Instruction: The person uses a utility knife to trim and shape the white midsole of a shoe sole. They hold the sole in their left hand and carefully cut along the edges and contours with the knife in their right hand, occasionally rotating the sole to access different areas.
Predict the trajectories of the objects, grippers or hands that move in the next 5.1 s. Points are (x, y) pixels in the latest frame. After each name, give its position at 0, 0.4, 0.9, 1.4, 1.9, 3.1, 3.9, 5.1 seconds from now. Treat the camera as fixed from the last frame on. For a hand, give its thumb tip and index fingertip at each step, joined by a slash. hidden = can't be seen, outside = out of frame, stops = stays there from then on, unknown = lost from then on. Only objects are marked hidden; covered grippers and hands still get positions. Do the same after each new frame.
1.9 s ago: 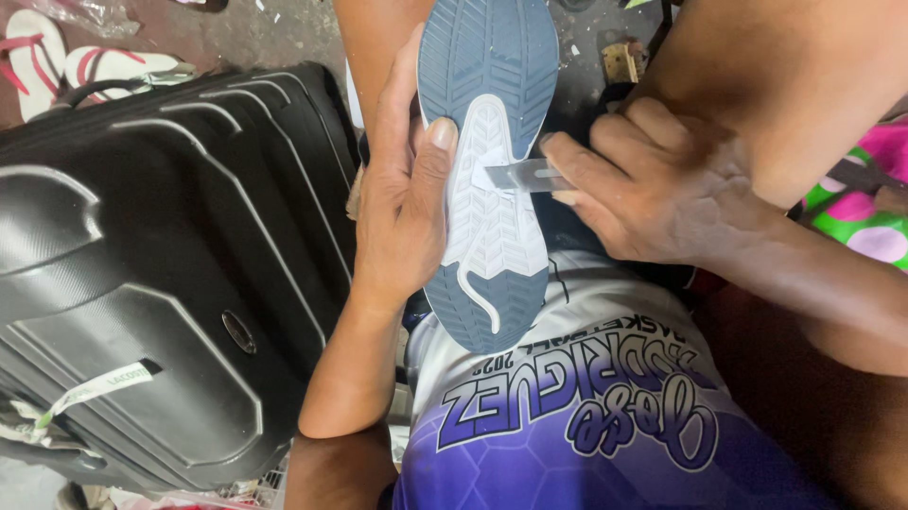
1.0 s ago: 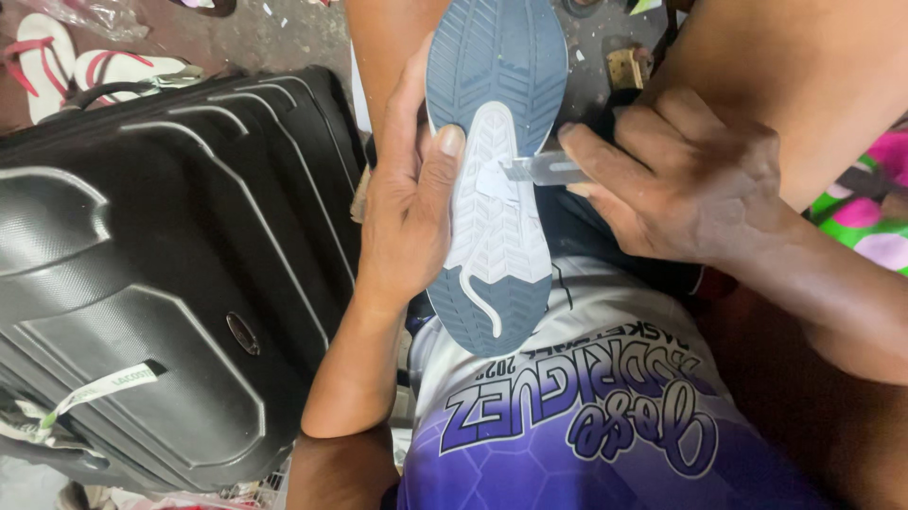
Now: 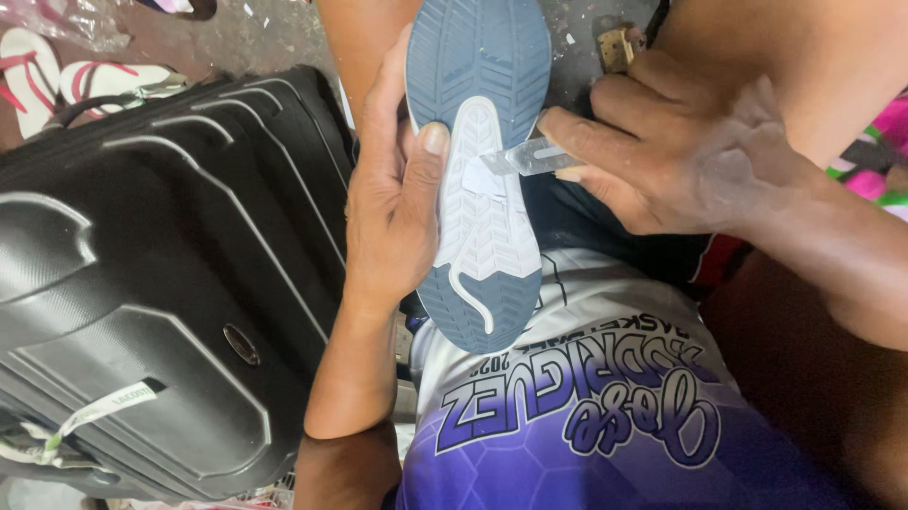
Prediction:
white and blue-grey shoe sole: (480, 173) (484, 176) (483, 169) (484, 174) (482, 173) (499, 94) (492, 92) outside
metal utility knife: (533, 157) (546, 162) (538, 155) (547, 151) (559, 149) outside outside outside
left hand: (443, 130)/(411, 53) (443, 132)/(419, 58) (441, 128)/(414, 53) (447, 130)/(418, 56) (441, 132)/(413, 57) (478, 65)/(470, 65) (493, 104)/outside outside
right hand: (587, 179)/(558, 125) (604, 183)/(565, 128) (590, 179)/(560, 119) (600, 174)/(562, 114) (611, 167)/(594, 115) outside outside outside

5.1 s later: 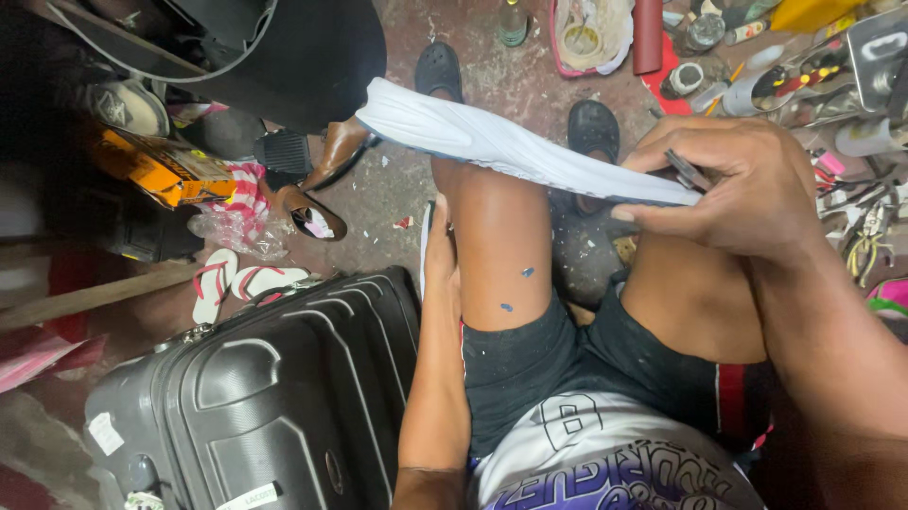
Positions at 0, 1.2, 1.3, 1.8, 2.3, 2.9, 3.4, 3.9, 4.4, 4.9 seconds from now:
white and blue-grey shoe sole: (522, 153) (544, 212) (549, 211) (536, 210) (517, 222) (555, 182) (586, 169) (586, 181) (555, 139) (478, 157)
metal utility knife: (687, 170) (647, 114) (645, 115) (633, 119) (633, 75) (698, 171) (567, 235) (593, 242) (682, 206) (694, 155)
left hand: (441, 200)/(469, 192) (446, 213)/(458, 199) (454, 215)/(457, 198) (342, 238)/(371, 203) (404, 245)/(408, 209) (437, 241)/(431, 209) (461, 238)/(452, 202) (507, 248)/(503, 223) (511, 223)/(494, 163) (526, 243)/(523, 200)
right hand: (624, 215)/(631, 175) (633, 170)/(606, 161) (633, 172)/(607, 162) (619, 169)/(598, 157) (639, 98)/(604, 109) (690, 207)/(690, 194) (576, 254)/(582, 228) (591, 256)/(593, 232) (618, 246)/(651, 217) (632, 222)/(650, 145)

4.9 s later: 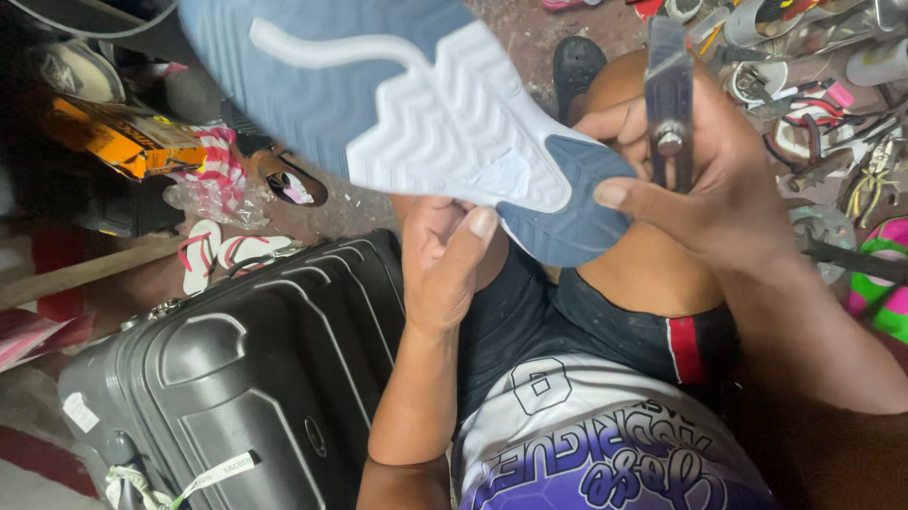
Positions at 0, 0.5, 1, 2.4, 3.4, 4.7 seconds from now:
white and blue-grey shoe sole: (433, 120) (427, 177) (442, 163) (464, 189) (465, 200) (474, 205)
metal utility knife: (668, 111) (688, 64) (579, 241) (554, 198) (552, 207) (571, 200)
left hand: (489, 215)/(487, 167) (503, 221)/(496, 185) (493, 194)/(486, 164) (522, 193)/(519, 178) (526, 201)/(534, 173) (540, 199)/(565, 176)
right hand: (601, 189)/(621, 101) (639, 122)/(649, 79) (581, 262)/(584, 231) (567, 232)/(571, 204) (570, 245)/(577, 200) (587, 237)/(599, 186)

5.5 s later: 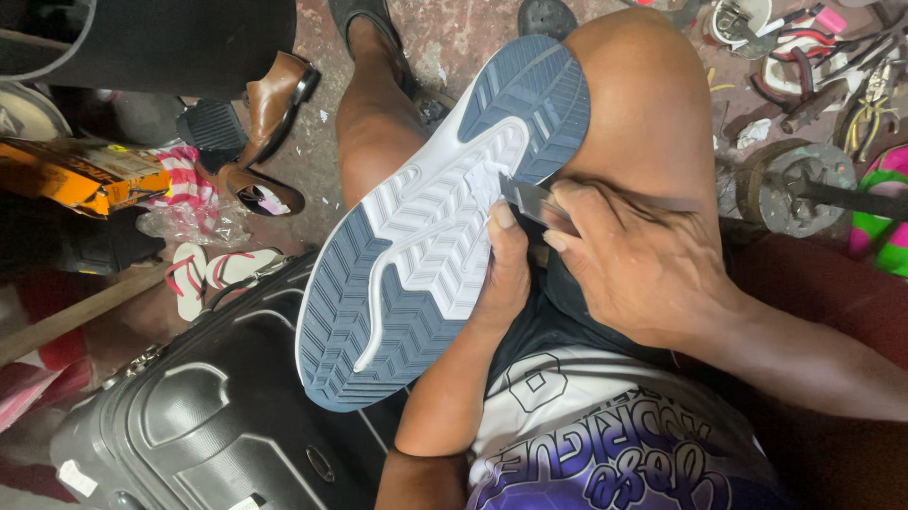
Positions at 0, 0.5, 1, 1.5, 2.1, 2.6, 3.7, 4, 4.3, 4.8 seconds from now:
white and blue-grey shoe sole: (440, 224) (434, 223) (438, 224) (435, 224) (436, 224) (435, 208) (454, 199) (451, 212) stops
metal utility knife: (536, 203) (536, 204) (537, 202) (532, 200) (536, 204) (570, 204) (651, 84) (620, 85) (608, 79) (568, 126)
left hand: (508, 209)/(535, 193) (501, 206)/(536, 188) (507, 212)/(535, 201) (506, 210)/(535, 200) (504, 213)/(540, 193) (492, 214)/(505, 176) (507, 223)/(520, 198) (510, 233)/(523, 207) (540, 398)/(537, 362) (402, 232)/(402, 208)
right hand: (559, 244)/(560, 196) (558, 241)/(562, 193) (559, 242)/(561, 188) (558, 242)/(562, 196) (556, 245)/(561, 197) (587, 233)/(561, 211) (596, 133)/(611, 90) (572, 121)/(574, 78) (549, 111)/(547, 64) (566, 64)/(555, 70)

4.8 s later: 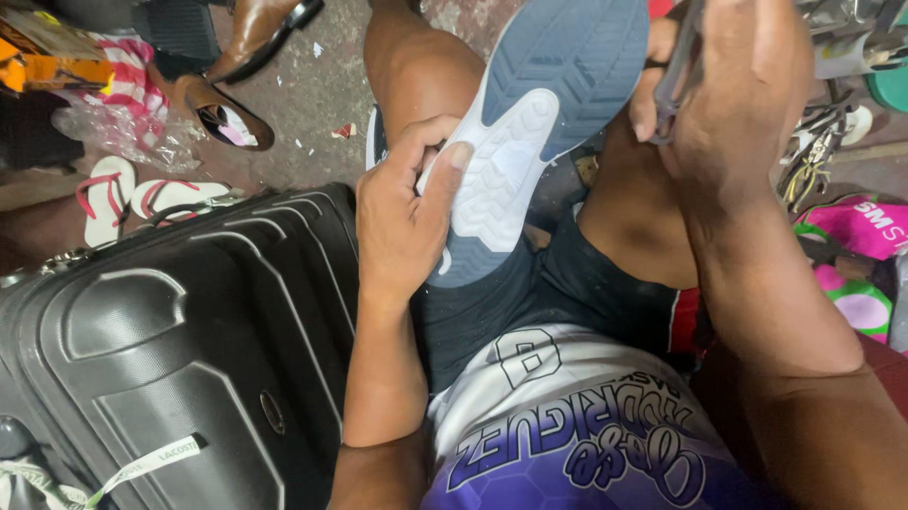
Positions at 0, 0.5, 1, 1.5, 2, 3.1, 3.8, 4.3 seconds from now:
white and blue-grey shoe sole: (514, 142) (491, 135) (487, 138) (484, 143) (477, 143) (440, 162) (449, 103) (507, 68)
metal utility knife: (678, 68) (540, 162) (523, 171) (519, 177) (516, 176) (571, 157) outside outside
left hand: (460, 153)/(459, 131) (441, 138)/(432, 118) (439, 139)/(430, 122) (437, 141)/(426, 124) (431, 138)/(423, 122) (387, 214)/(306, 46) (282, 172)/(261, 80) (318, 164)/(283, 56)
right hand: outside/(680, 11) (549, 177)/(561, 171) (532, 187)/(542, 174) (528, 192)/(539, 182) (525, 192)/(536, 184) (524, 221)/(557, 164) (660, 79)/(746, 1) (735, 36)/outside

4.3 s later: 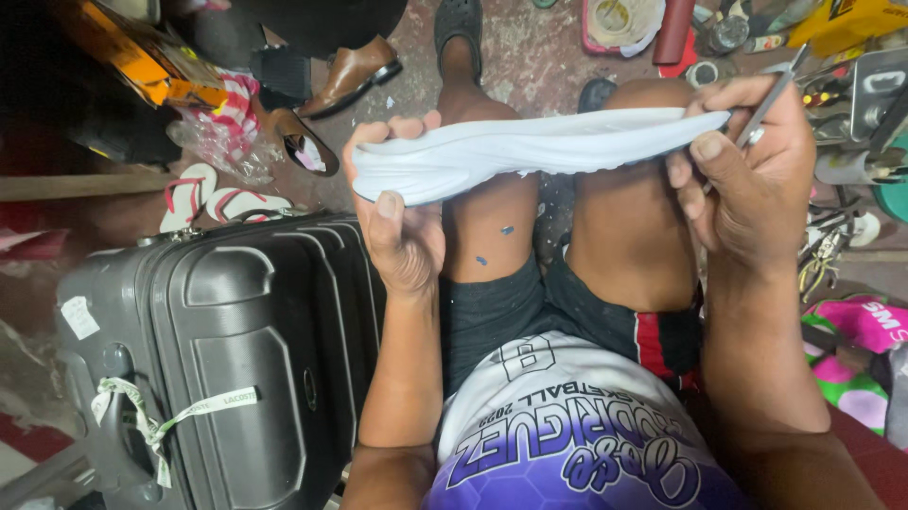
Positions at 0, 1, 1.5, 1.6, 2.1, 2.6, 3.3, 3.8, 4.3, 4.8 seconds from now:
white and blue-grey shoe sole: (532, 149) (672, 122) (678, 104) (675, 101) (652, 75) (514, 22) (465, 78) (494, 40) (580, 56) (639, 73)
metal utility knife: (766, 102) (882, 68) (905, 47) (907, 49) (857, 116) (707, 224) (691, 237) (683, 232) (758, 183) (776, 34)
left hand: (393, 204)/(379, 131) (599, 174)/(575, 111) (581, 157)/(562, 108) (578, 152)/(559, 106) (553, 145)/(530, 103) (502, 103)/(468, 97) (473, 134)/(396, 116) (491, 147)/(442, 128) (557, 152)/(524, 125) (565, 158)/(568, 161)
right hand: (707, 137)/(723, 108) (798, 101)/(825, 78) (817, 70)/(848, 44) (818, 74)/(837, 56) (836, 128)/(816, 133) (691, 230)/(680, 234) (678, 227)/(689, 233) (673, 219)/(683, 226) (747, 179)/(744, 179) (734, 44)/(742, 48)

